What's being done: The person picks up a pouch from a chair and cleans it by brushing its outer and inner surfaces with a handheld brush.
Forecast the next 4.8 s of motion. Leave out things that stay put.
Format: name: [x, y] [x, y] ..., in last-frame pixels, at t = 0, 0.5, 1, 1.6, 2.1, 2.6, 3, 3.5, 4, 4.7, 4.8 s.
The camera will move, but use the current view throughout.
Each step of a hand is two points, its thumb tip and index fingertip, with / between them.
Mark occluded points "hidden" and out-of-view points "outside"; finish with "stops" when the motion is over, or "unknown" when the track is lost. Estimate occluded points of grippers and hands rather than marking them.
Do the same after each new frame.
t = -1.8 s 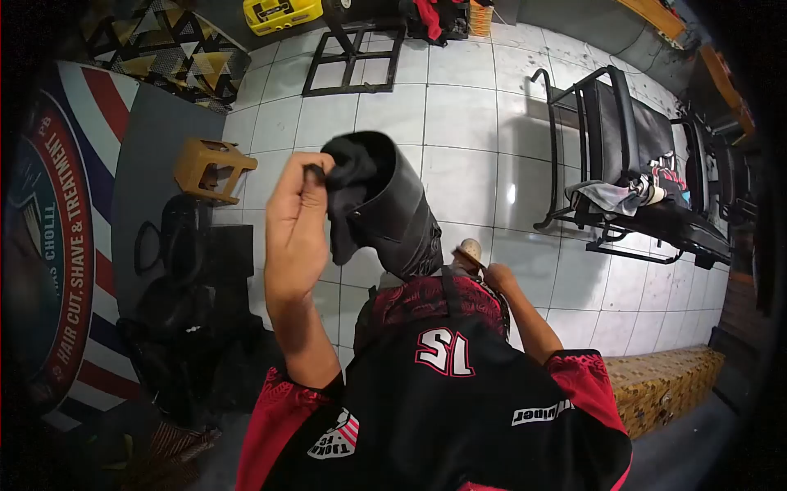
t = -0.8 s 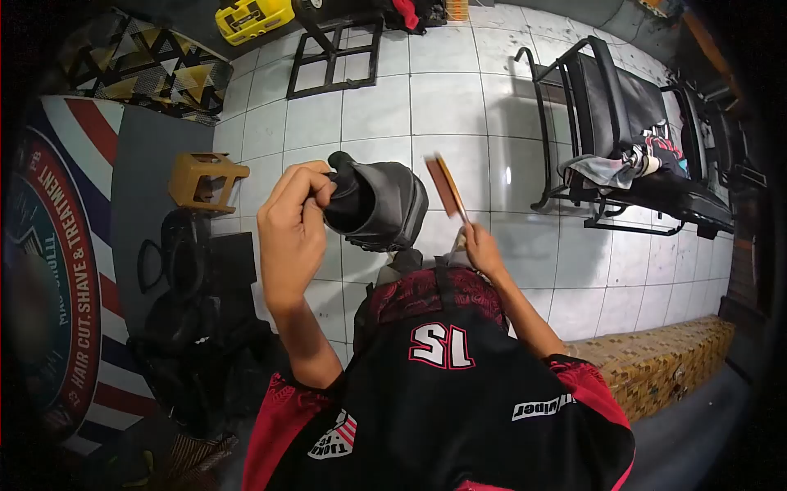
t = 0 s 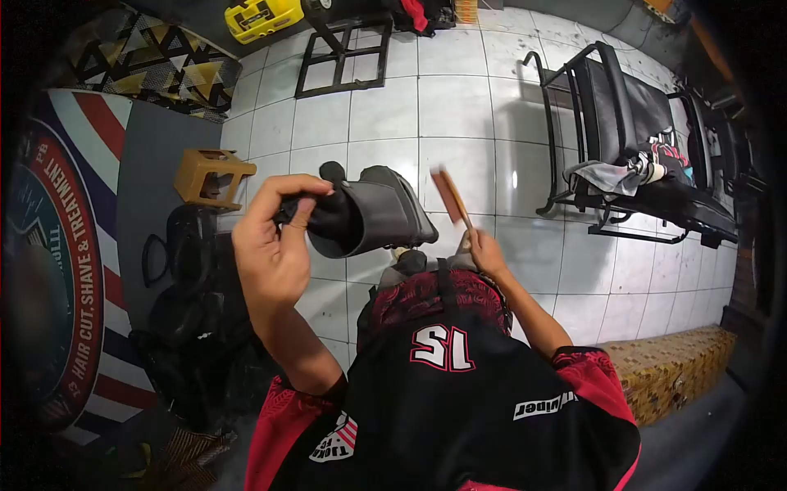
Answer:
black pouch with straps: [369, 214] [346, 218] [335, 202] [348, 210] [352, 210] [373, 218] [346, 223] [346, 220] [346, 235] [296, 233] [308, 236]
wooden hand brush: [451, 198] [435, 207] [394, 178] [462, 200] [452, 213] [408, 147] [463, 245] [351, 184] [467, 246] [474, 246] [468, 242]
left hand: [305, 192]/[312, 183] [255, 195]/[264, 186] [259, 190]/[271, 189] [262, 180]/[261, 184] [290, 194]/[288, 169] [332, 181]/[324, 178] [282, 175]/[285, 183] [302, 172]/[302, 178] [286, 194]/[292, 195] [194, 216]/[214, 207] [224, 202]/[239, 202]
right hand: [470, 232]/[469, 236] [467, 241]/[472, 239] [453, 227]/[452, 242] [485, 232]/[489, 241] [476, 240]/[483, 241] [450, 223]/[445, 227] [479, 255]/[485, 261] [425, 236]/[426, 242] [479, 250]/[491, 257] [491, 253]/[502, 258] [489, 251]/[503, 258]

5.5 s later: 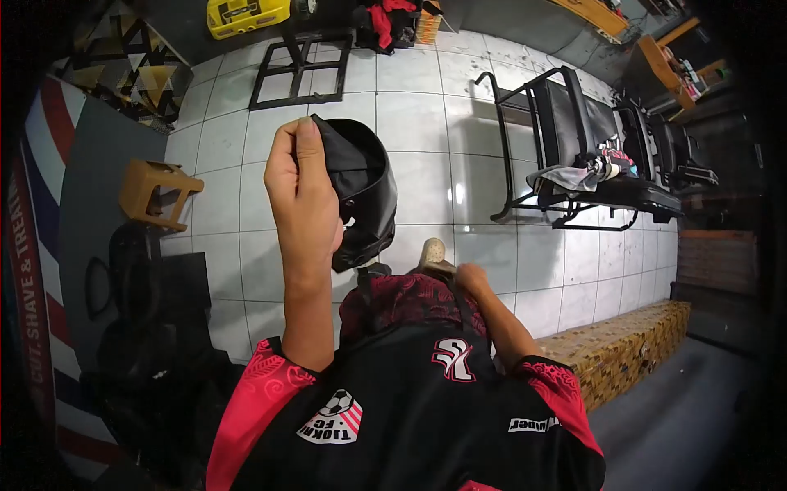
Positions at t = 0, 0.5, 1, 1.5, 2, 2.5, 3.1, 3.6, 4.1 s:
black pouch with straps: [360, 190] [377, 185] [442, 177] [504, 144] [538, 131] [548, 137] [544, 133] [540, 135] [553, 129]
wooden hand brush: [440, 266] [406, 160] [451, 208] [465, 158] [501, 138] [481, 219] [463, 177] [504, 138] [466, 212]
left hand: [305, 124]/[327, 130] [380, 140]/[376, 131] [413, 113]/[414, 108] [474, 118]/[472, 112] [536, 126]/[513, 94] [554, 139]/[502, 80] [551, 159]/[504, 82] [551, 150]/[498, 84] [572, 170]/[516, 88]
right hand: [450, 264]/[458, 273] [424, 237]/[418, 245] [470, 238]/[470, 247] [492, 208]/[495, 209] [528, 190]/[515, 196] [495, 226]/[496, 233] [495, 211]/[494, 212] [527, 190]/[517, 200] [490, 229]/[493, 229]

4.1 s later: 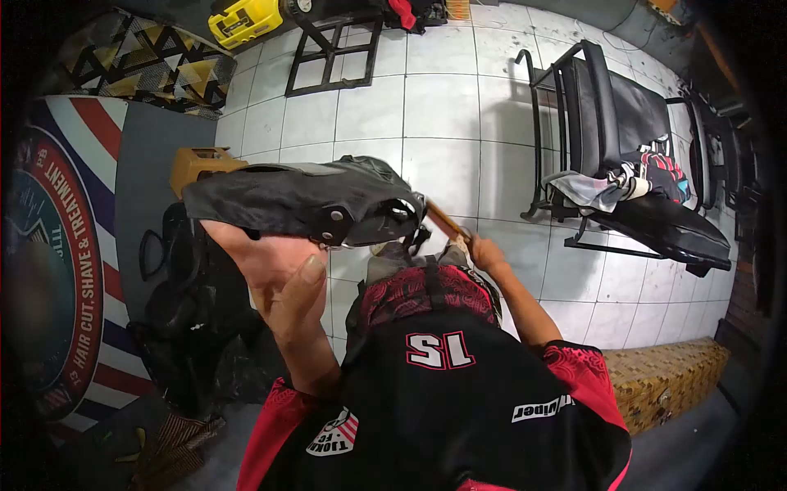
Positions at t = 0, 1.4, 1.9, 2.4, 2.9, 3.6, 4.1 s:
black pouch with straps: [307, 203] [301, 224] [307, 226] [296, 245] [331, 250] [328, 240] [332, 264]
wooden hand brush: [444, 221] [390, 178] [412, 162] [458, 262] [363, 201] [365, 198] [434, 242]
left hand: [302, 265]/[199, 207] [271, 248]/[230, 183] [267, 254]/[253, 176] [260, 298]/[236, 239] [313, 264]/[311, 254] [310, 250]/[290, 267] [293, 306]/[278, 310]
right hand: [468, 243]/[475, 242] [428, 224]/[435, 225] [443, 215]/[441, 227] [468, 259]/[478, 265] [413, 235]/[416, 244] [423, 243]/[424, 257] [451, 257]/[463, 266]

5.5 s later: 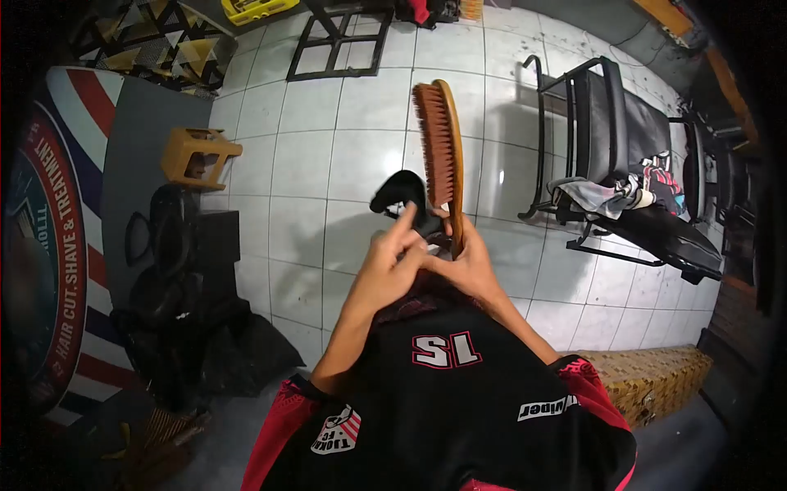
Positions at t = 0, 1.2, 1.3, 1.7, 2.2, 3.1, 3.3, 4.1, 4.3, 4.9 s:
black pouch with straps: [402, 203] [406, 237] [406, 219] [341, 181] [388, 237] [378, 234] [322, 202] [346, 215] [359, 170] [397, 254]
wooden hand brush: [440, 150] [449, 187] [433, 175] [419, 148] [398, 162] [396, 159] [474, 96] [466, 115] [458, 238] [382, 173]
left hand: [420, 245]/[416, 206] [361, 233]/[381, 220] [357, 211]/[375, 200] [288, 216]/[284, 184] [337, 219]/[351, 206] [328, 212]/[341, 199] [261, 219]/[263, 185] [282, 205]/[291, 179] [300, 215]/[301, 184] [377, 246]/[379, 230]
right hand: [418, 262]/[437, 217] [471, 236]/[476, 226] [464, 216]/[468, 209] [436, 193]/[430, 175] [445, 204]/[442, 198] [443, 215]/[438, 204] [447, 194]/[439, 187] [465, 192]/[459, 173] [445, 212]/[439, 193] [420, 244]/[414, 241]

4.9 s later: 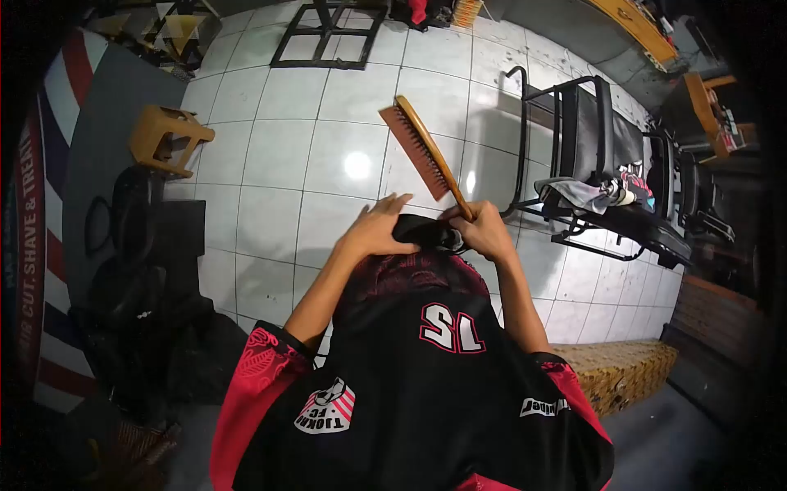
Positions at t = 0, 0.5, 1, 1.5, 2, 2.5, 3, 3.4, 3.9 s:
black pouch with straps: [427, 233] [464, 166] [422, 160] [425, 199] [412, 219] [412, 197] [401, 185] [358, 190] [352, 228]
wooden hand brush: [422, 150] [536, 124] [480, 140] [593, 115] [458, 131] [496, 121] [505, 135] [458, 142] [436, 142]
left hand: [401, 226]/[403, 210] [460, 162]/[463, 156] [428, 148]/[428, 138] [414, 217]/[403, 214] [406, 192]/[415, 201] [373, 186]/[371, 159] [381, 206]/[363, 169] [390, 241]/[390, 215] [310, 178]/[314, 172]
right hand: [457, 222]/[448, 219] [506, 169]/[514, 151] [451, 184]/[443, 179] [489, 146]/[490, 100] [442, 211]/[442, 204] [456, 193]/[463, 189] [442, 186]/[451, 184] [414, 194]/[414, 207] [380, 227]/[419, 208]

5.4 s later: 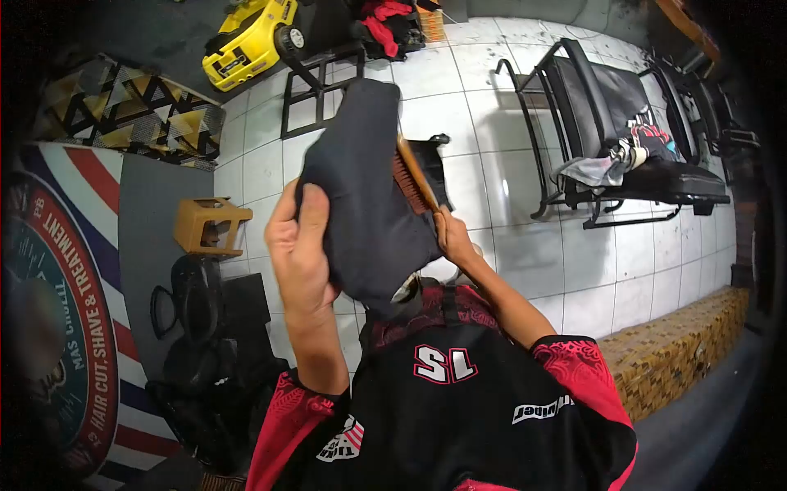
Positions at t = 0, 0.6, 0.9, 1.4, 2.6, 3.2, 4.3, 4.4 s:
black pouch with straps: [366, 196] [358, 223] [331, 224] [345, 234] [312, 230] [312, 228] [270, 210] [258, 222]
wooden hand brush: [414, 176] [449, 128] [392, 189] [440, 162] [347, 199] [395, 114] [313, 234] [329, 263]
left hand: [314, 184]/[333, 171] [308, 221]/[321, 209] [251, 227]/[261, 203] [289, 232]/[297, 219] [231, 205]/[232, 193] [270, 200]/[263, 187] [192, 186]/[197, 160] [167, 202]/[171, 172]
right hand: [433, 216]/[437, 217] [469, 197]/[457, 218] [429, 225]/[434, 221] [465, 214]/[456, 228] [403, 230]/[409, 224] [415, 178]/[415, 177] [360, 245]/[366, 233] [377, 257]/[383, 245]

